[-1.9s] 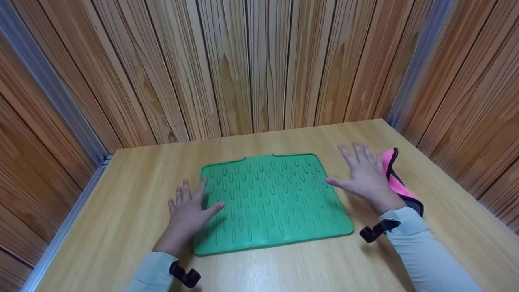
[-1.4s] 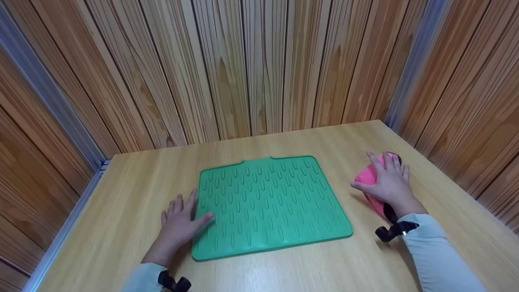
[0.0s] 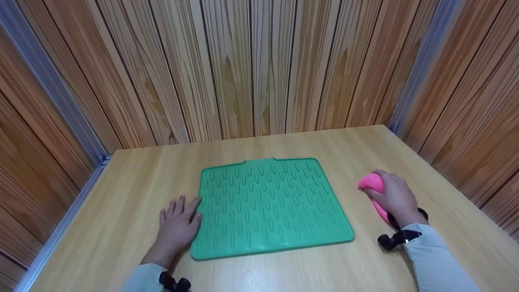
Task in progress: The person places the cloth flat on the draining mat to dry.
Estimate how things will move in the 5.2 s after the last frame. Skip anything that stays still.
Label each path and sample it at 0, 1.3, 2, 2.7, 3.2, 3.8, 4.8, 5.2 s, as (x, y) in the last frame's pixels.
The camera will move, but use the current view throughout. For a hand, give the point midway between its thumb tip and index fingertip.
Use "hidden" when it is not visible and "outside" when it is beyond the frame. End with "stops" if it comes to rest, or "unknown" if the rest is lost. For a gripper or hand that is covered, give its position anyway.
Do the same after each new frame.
pink cloth with black trim: (376, 190) (379, 188) (377, 188) (373, 185) (370, 183) (363, 177) (350, 163) (337, 163)
right hand: (371, 182) (380, 173) (378, 167) (374, 161) (374, 153) (366, 146) (354, 130) (340, 129)

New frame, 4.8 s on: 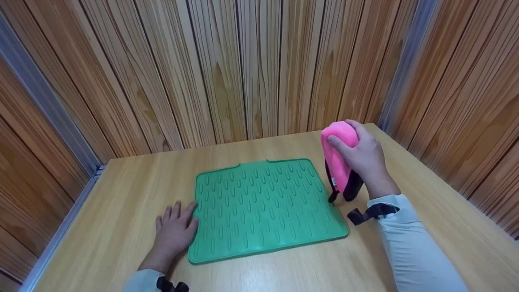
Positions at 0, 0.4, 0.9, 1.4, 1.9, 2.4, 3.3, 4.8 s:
pink cloth with black trim: (339, 161) (327, 161) (309, 161) (292, 167) (273, 171) (268, 178) (270, 189) (273, 194)
right hand: (342, 129) (329, 128) (311, 129) (293, 134) (275, 138) (269, 146) (271, 161) (283, 163)

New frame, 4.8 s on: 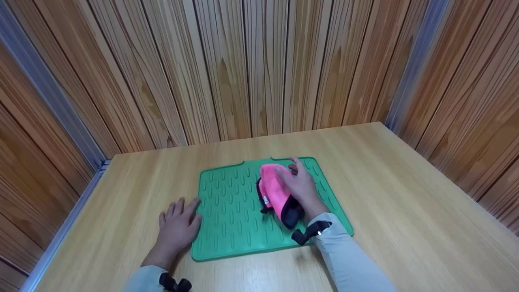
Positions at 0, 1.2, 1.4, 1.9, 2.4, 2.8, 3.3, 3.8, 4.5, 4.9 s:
pink cloth with black trim: (277, 193) (279, 192) (279, 192) (278, 191) (277, 189) (278, 188) (277, 183) (276, 182) (272, 190) (271, 192)
left hand: (202, 208) (237, 197) (245, 196) (266, 199) (272, 202) (269, 201) (252, 198) (237, 200) (209, 196) (215, 198)
right hand: (287, 162) (299, 185) (298, 191) (291, 198) (284, 205) (287, 202) (304, 187) (321, 179) (334, 177) (329, 178)

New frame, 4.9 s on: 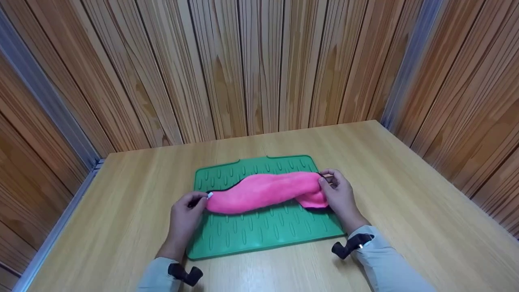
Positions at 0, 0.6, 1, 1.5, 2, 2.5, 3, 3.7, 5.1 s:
pink cloth with black trim: (267, 191) (266, 191) (266, 191) (266, 192) (266, 194) (266, 199) stops
left hand: (210, 197) (206, 201) (215, 211) (214, 209) (199, 193) (203, 193) (225, 219) (206, 199) (214, 203)
right hand: (324, 177) (324, 180) (323, 185) (321, 192) (333, 184) (329, 185) (320, 194) (324, 191) (316, 196)

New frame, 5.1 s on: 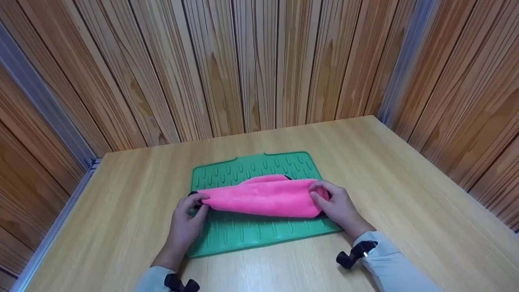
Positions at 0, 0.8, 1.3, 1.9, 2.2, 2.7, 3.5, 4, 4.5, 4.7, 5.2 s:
pink cloth with black trim: (262, 198) (261, 202) (263, 201) (261, 204) (261, 204) (262, 202) (263, 210) stops
left hand: (212, 201) (224, 211) (218, 206) (224, 212) (226, 216) (219, 202) (229, 221) (228, 225) (221, 193) (220, 186) (218, 180)
right hand: (314, 192) (310, 190) (315, 187) (311, 191) (309, 196) (313, 188) (314, 202) (312, 205) (307, 180) (299, 181) (293, 176)

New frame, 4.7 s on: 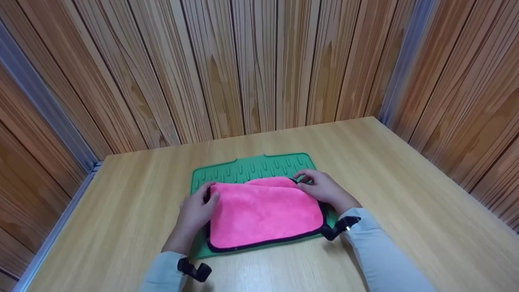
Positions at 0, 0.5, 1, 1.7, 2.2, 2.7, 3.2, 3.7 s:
pink cloth with black trim: (263, 213) (263, 211) (263, 209) (263, 204) (265, 214) (264, 201) (262, 193) (262, 200)
left hand: (219, 187) (217, 181) (216, 192) (219, 187) (223, 199) (218, 177) (219, 163) (224, 179)
right hand: (299, 182) (293, 177) (309, 170) (308, 167) (306, 185) (306, 164) (301, 149) (295, 165)

